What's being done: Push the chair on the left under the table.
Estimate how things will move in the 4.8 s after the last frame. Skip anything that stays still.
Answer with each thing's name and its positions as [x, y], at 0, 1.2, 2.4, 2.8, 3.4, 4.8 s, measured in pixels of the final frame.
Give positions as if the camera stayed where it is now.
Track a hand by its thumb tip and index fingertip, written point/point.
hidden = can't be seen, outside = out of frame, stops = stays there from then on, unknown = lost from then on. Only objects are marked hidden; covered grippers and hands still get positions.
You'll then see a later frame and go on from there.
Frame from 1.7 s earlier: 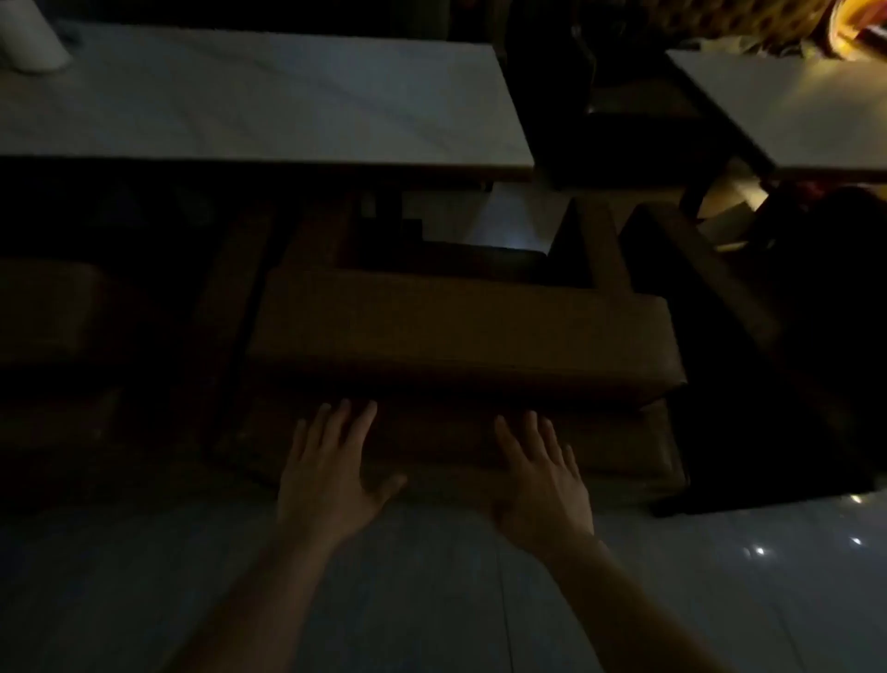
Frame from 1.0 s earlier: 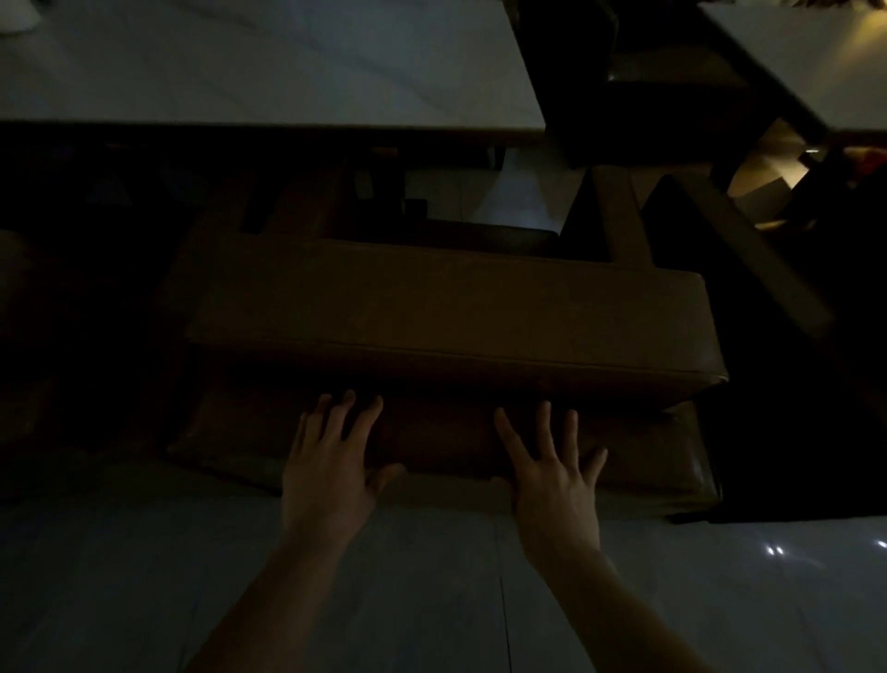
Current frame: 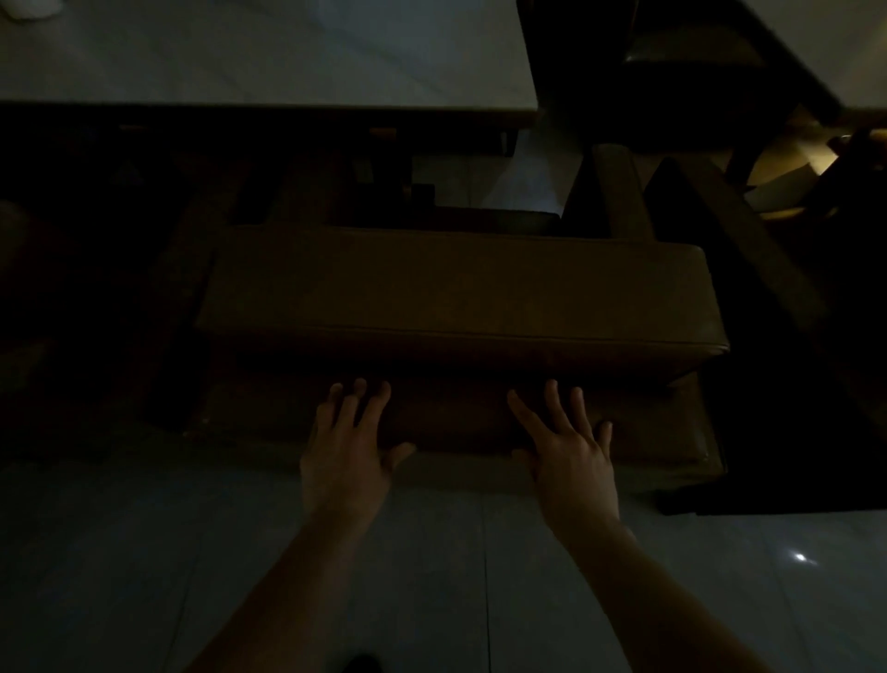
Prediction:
brown leather armchair: [464, 298] [439, 310] stops
brown leather armchair: [804, 312] [804, 312] [804, 312] [804, 312] outside outside
left hand: [411, 443]/[383, 387] [635, 451]/[577, 359] outside outside outside outside
right hand: [517, 446]/[516, 385] [728, 463]/[760, 382] outside outside outside outside

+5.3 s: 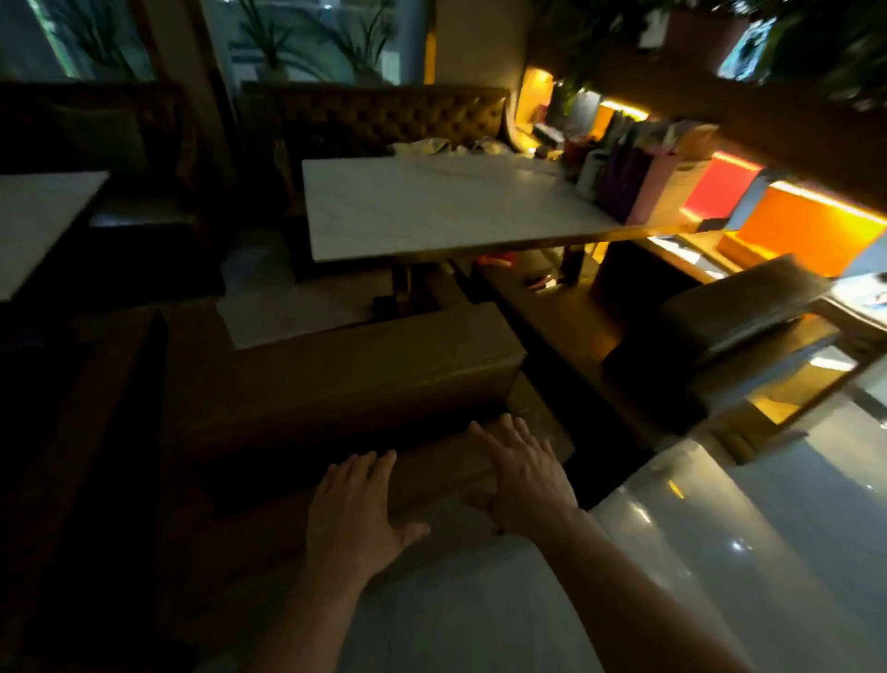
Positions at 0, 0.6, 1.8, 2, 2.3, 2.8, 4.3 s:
left hand: [437, 521]/[394, 439] [777, 454]/[708, 389] [780, 381]/[748, 350] [768, 381]/[739, 346] [756, 379]/[726, 349] [753, 394]/[718, 364] [714, 390]/[688, 357]
right hand: [462, 492]/[473, 412] [803, 452]/[810, 383] [797, 368]/[783, 324] [791, 373]/[773, 327] [781, 373]/[763, 335] [780, 386]/[765, 350] [753, 377]/[743, 342]

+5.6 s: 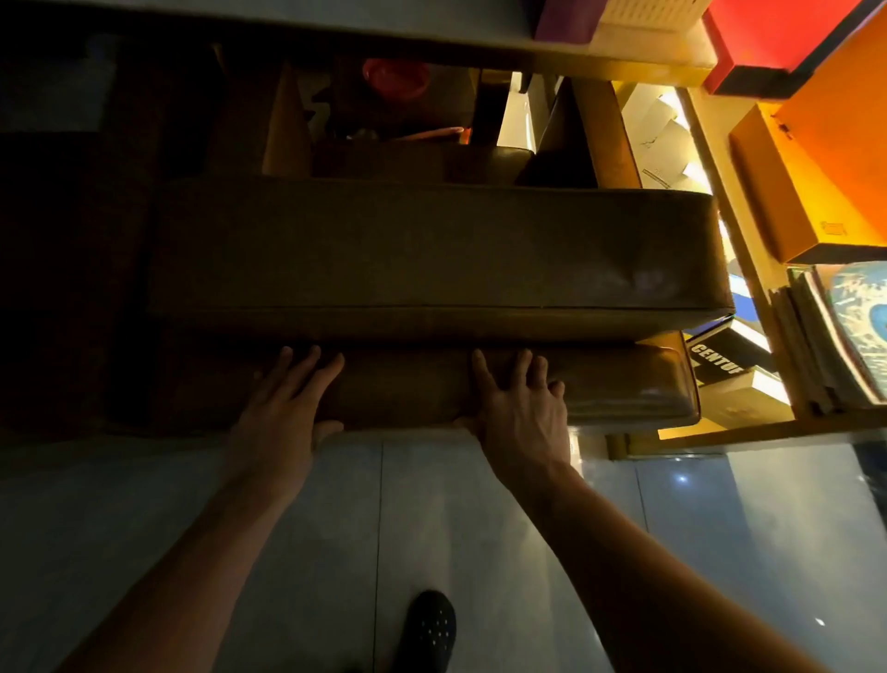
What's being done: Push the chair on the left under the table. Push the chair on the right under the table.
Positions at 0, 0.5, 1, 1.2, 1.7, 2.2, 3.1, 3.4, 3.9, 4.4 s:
brown leather armchair: [62, 236] [62, 236] [62, 236] [62, 236] [62, 236] [62, 236] [62, 236] [62, 236] outside outside
brown leather armchair: [443, 257] [446, 222] [461, 231] [464, 235] [468, 243] [489, 250] stops
left hand: [339, 421]/[334, 357] [329, 407]/[323, 340] [335, 426]/[328, 358] [334, 425]/[327, 358] [348, 436]/[325, 351] [84, 525]/[72, 404] outside outside outside outside
right hand: [457, 413]/[481, 344] [444, 406]/[470, 336] [449, 420]/[475, 349] [450, 419]/[475, 350] [440, 428]/[477, 350] [209, 504]/[276, 398] outside outside outside outside

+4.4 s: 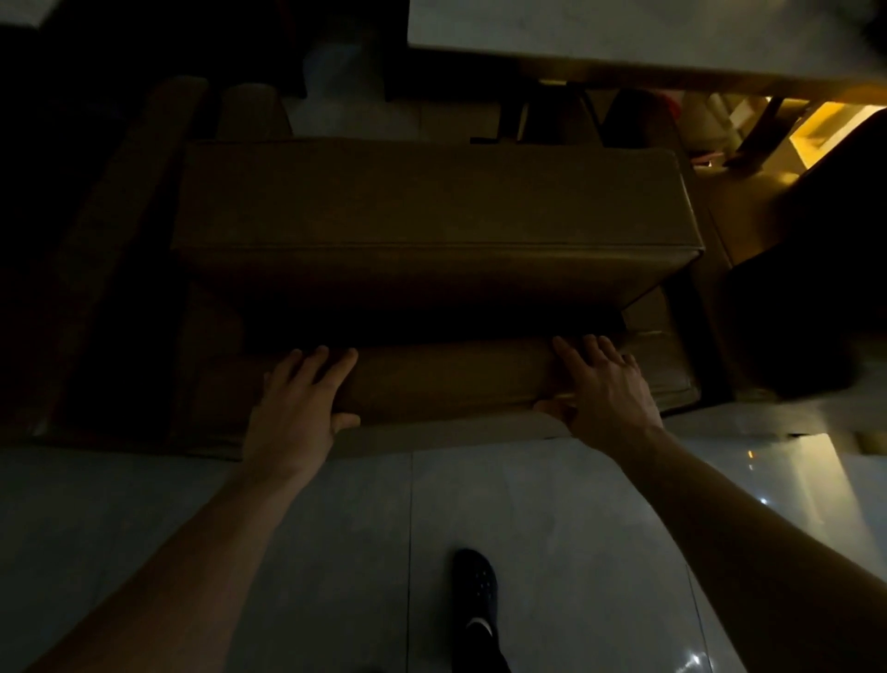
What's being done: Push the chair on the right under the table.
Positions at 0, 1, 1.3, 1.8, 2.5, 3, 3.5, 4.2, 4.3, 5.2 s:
brown leather armchair: [55, 264] [55, 264] [55, 264] [55, 264] [55, 264] [55, 264] [55, 264] [55, 264] [55, 264] outside
brown leather armchair: [437, 219] [409, 235] [413, 204] [423, 179] [426, 196] [434, 215] [457, 229] stops
left hand: [358, 413]/[347, 348] [282, 443]/[283, 371] [300, 395]/[296, 328] [316, 372]/[308, 306] [313, 371]/[309, 306] [317, 373]/[302, 306] [80, 375]/[86, 288] outside outside outside
right hand: [534, 399]/[561, 329] [471, 438]/[510, 366] [477, 395]/[512, 327] [486, 371]/[518, 305] [483, 369]/[515, 304] [480, 372]/[516, 305] [291, 381]/[319, 357] outside outside outside

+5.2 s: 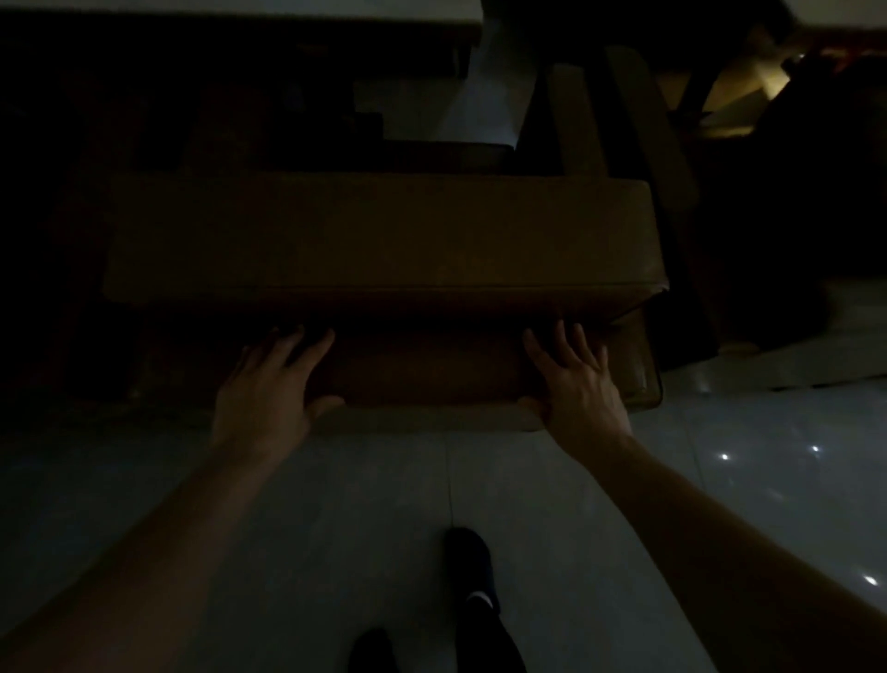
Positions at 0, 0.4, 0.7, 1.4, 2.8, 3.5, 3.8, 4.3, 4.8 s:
brown leather armchair: [388, 250] [386, 250] [385, 241] [400, 228] [415, 222] [449, 237] [444, 240] [417, 247] [433, 250]
left hand: [345, 393]/[329, 328] [335, 402]/[327, 343] [343, 388]/[329, 329] [350, 377]/[338, 319] [353, 340]/[339, 281] [353, 339]/[334, 280] [348, 343]/[327, 285] [335, 372]/[316, 311] [322, 369]/[305, 315]
right hand: [517, 394]/[531, 324] [517, 390]/[527, 323] [521, 385]/[526, 318] [525, 369]/[533, 300] [517, 341]/[526, 275] [512, 335]/[521, 274] [512, 340]/[521, 280] [428, 372]/[429, 294] [396, 366]/[406, 299]

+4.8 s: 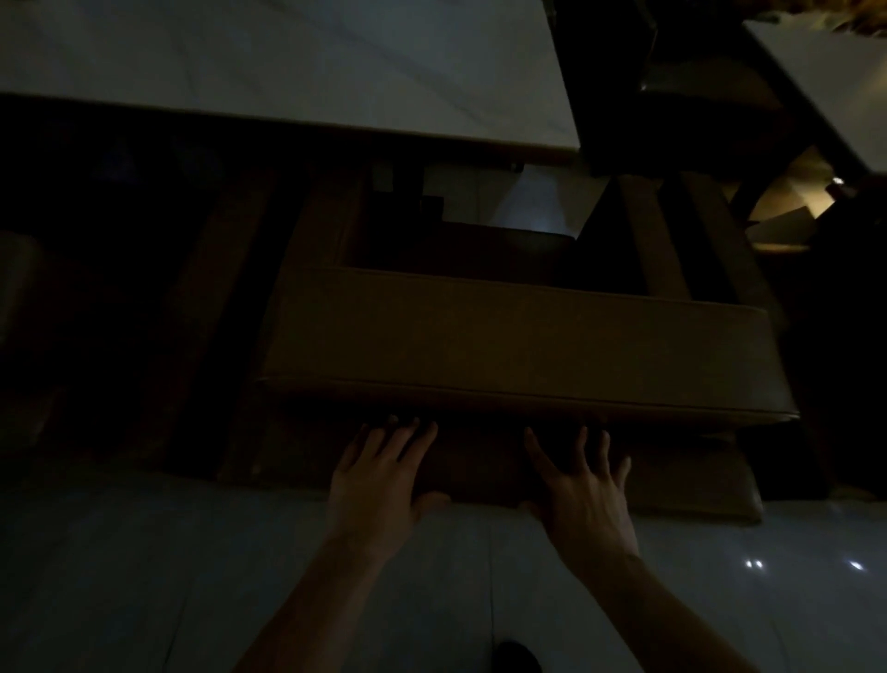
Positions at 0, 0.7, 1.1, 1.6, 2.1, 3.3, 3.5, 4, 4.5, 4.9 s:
brown leather armchair: [520, 350] [543, 360] [529, 335] [482, 335] stops
brown leather armchair: [818, 326] [818, 326] [818, 326] [818, 326] [818, 326] [818, 326] [818, 326] outside outside outside
left hand: [447, 492]/[428, 427] [447, 500]/[430, 433] [445, 471]/[430, 403] [489, 508]/[457, 420] outside/[792, 440] outside outside outside outside outside
right hand: [518, 493]/[534, 424] [518, 489]/[531, 423] [514, 482]/[531, 411] [568, 527]/[576, 437] outside outside outside outside outside outside

